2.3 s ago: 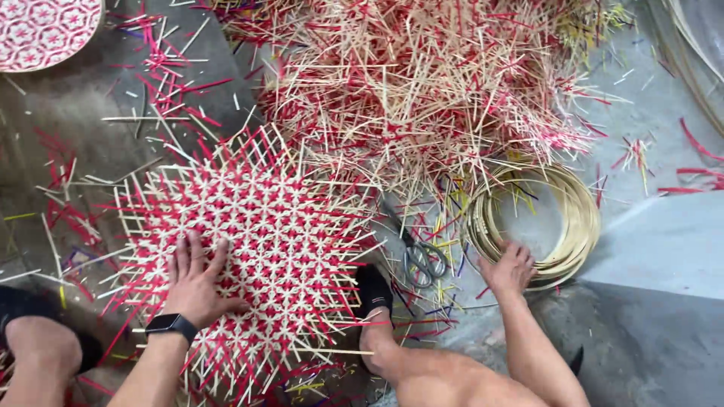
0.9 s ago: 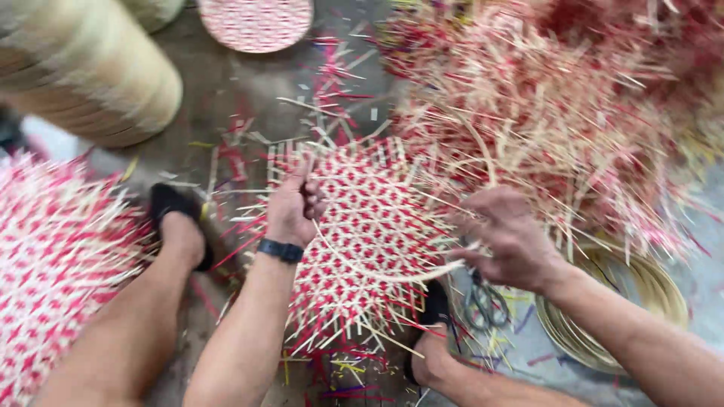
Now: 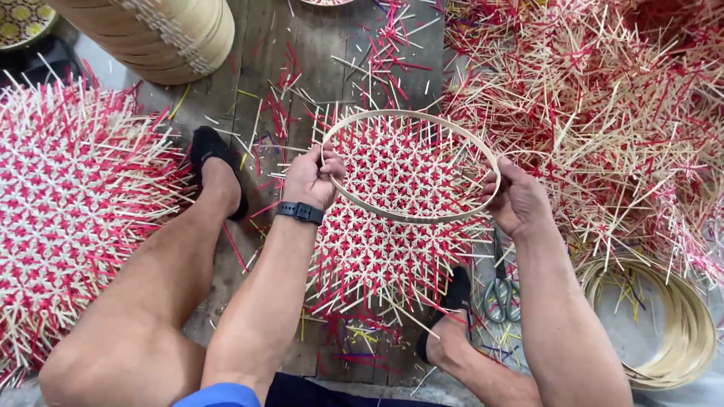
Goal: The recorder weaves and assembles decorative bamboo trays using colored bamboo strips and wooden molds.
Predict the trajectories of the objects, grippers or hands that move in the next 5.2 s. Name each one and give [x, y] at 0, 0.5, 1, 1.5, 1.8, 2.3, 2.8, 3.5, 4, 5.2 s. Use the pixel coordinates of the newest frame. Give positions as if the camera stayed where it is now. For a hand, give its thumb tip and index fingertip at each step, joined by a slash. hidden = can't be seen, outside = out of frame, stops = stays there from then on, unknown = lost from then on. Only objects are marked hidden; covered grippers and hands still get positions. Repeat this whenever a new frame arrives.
red and white woven bamboo tray mat: [390, 209] [390, 209] [390, 209] [390, 209] [390, 209] [390, 209] [400, 198] [387, 198] [376, 207] [376, 196]
bamboo rim hoop: [409, 166] [372, 178] [371, 177] [373, 188] [378, 192] [373, 197] [398, 204] [387, 201] [375, 210] [374, 200]
left hand: [319, 141]/[327, 143] [306, 165]/[302, 163] [309, 176]/[303, 166] [310, 183]/[305, 177] [320, 185]/[313, 178] [317, 186]/[310, 181] [398, 141]/[401, 136] [390, 135]/[381, 141] [375, 140]/[363, 150] [318, 171]/[314, 175]
right hand: [504, 158]/[493, 162] [435, 184]/[441, 177] [432, 184]/[436, 179] [434, 194]/[440, 190] [441, 196]/[445, 193] [438, 200]/[441, 199] [366, 234]/[373, 212] [412, 144]/[407, 145] [422, 151]/[419, 164] [469, 240]/[467, 236]

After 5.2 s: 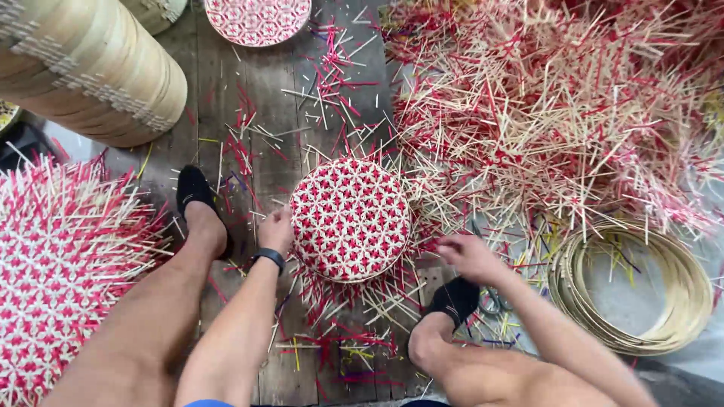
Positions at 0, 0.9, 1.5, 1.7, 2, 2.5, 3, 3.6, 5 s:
red and white woven bamboo tray mat: [350, 220] [356, 228] [353, 228] [357, 221] [367, 217] [367, 217] [341, 232] [342, 238] [346, 239]
round wooden mold: hidden [357, 231] [355, 229] [360, 220] [369, 221] [369, 221] [347, 234] [345, 239] [349, 242]
gray-handled scissors: [489, 296] [489, 296] [470, 284] [479, 283] [480, 300] [589, 138] [461, 274] [460, 276] [424, 237]
left hand: [287, 209]/[285, 212] [269, 197]/[279, 195] [360, 270]/[377, 200] [378, 256]/[363, 192] [413, 202]/[387, 131] [529, 35]/[517, 40] [364, 272]/[349, 205] [368, 267]/[343, 203] [380, 259]/[327, 204]
right hand: [442, 249]/[442, 245] [439, 222]/[427, 225] [472, 300]/[488, 285] [482, 306]/[488, 304] [471, 305]/[482, 304] [563, 158]/[576, 167] [442, 297]/[447, 299] [446, 281]/[462, 288] [429, 236]/[429, 221]

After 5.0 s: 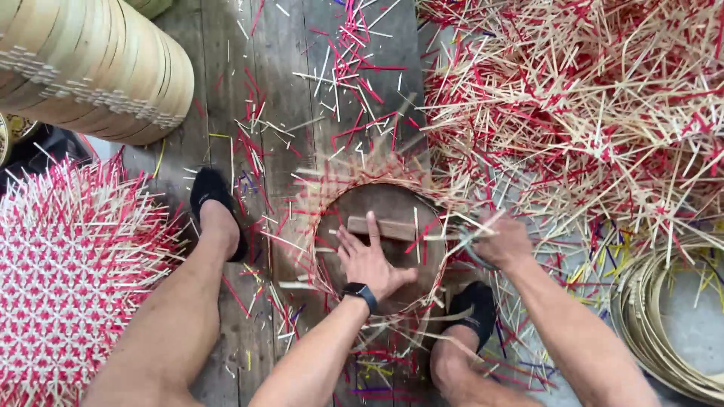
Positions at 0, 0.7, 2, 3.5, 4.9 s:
gray-handled scissors: [473, 237] [453, 236] [463, 237] [438, 222] [450, 237]
left hand: [417, 262]/[359, 204] [418, 238]/[354, 213] [408, 280]/[379, 215] [372, 282]/[404, 253] [404, 263]/[361, 213]
right hand: [480, 235]/[482, 217] [459, 230]/[468, 207] [464, 229]/[471, 218] [454, 224]/[466, 202] [447, 237]/[442, 210]

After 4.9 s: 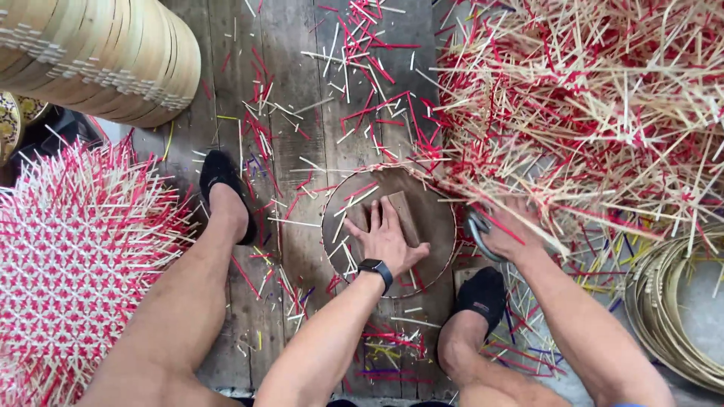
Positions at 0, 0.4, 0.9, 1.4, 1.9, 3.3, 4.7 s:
round wooden mold: [389, 232] [388, 229] [390, 229] [392, 233] [389, 234] [404, 254] [411, 193]
gray-handled scissors: [475, 224] [486, 219] [482, 224] [554, 225] [588, 186] [567, 289] [567, 289]
bunch of trimmed bamboo offcuts: [509, 187] [509, 187] [509, 187] [513, 181] [528, 124] hidden hidden
left hand: [426, 250]/[381, 196] [419, 262]/[391, 198] [404, 273]/[405, 204] [397, 281]/[417, 217] [396, 279]/[413, 218] [417, 183]/[409, 181] [369, 239]/[372, 235]
right hand: [472, 224]/[468, 194] [484, 222]/[494, 207] [480, 219]/[496, 190] [534, 231]/[544, 212] [555, 208]/[577, 211] [456, 250]/[461, 255] [460, 240]/[459, 245]

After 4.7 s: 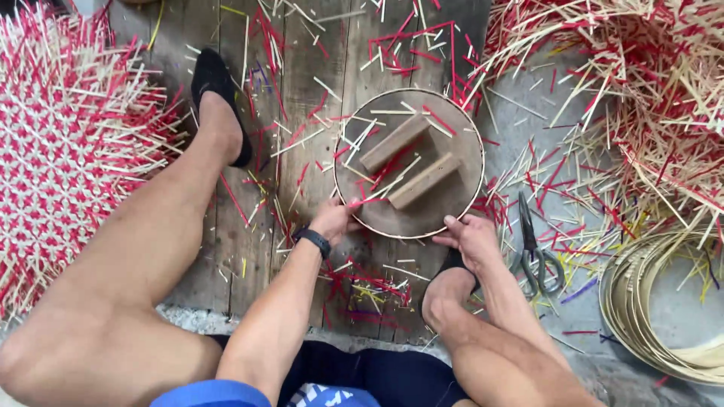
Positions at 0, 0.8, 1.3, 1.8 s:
red and white woven bamboo tray mat: hidden [475, 182] [335, 140] outside
round wooden mold: [409, 164] [451, 209] [441, 262] [442, 268]
left hand: [356, 203]/[359, 199] [449, 189]/[449, 158] [269, 153]/[283, 148] [347, 103]/[353, 88]
right hand: [449, 219]/[447, 223] [483, 202]/[459, 188] [485, 320]/[474, 292] [484, 298]/[469, 285]

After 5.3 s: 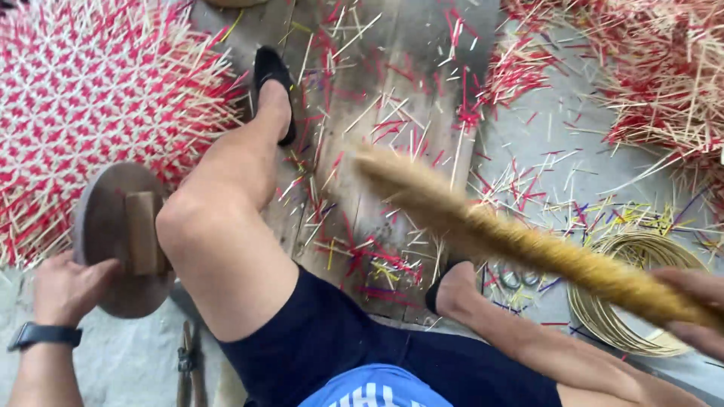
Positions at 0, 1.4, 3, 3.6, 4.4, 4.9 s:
round wooden mold: [127, 240] [119, 237] [279, 153] [412, 111] [374, 131] [390, 141]
straw hand broom: hidden [525, 106] [587, 129] [714, 197] hidden hidden
left hand: [116, 264]/[95, 270] [96, 273]/[102, 263] [240, 158]/[236, 137] [387, 130]/[406, 109] [383, 190]/[410, 159] [321, 136]/[314, 97]

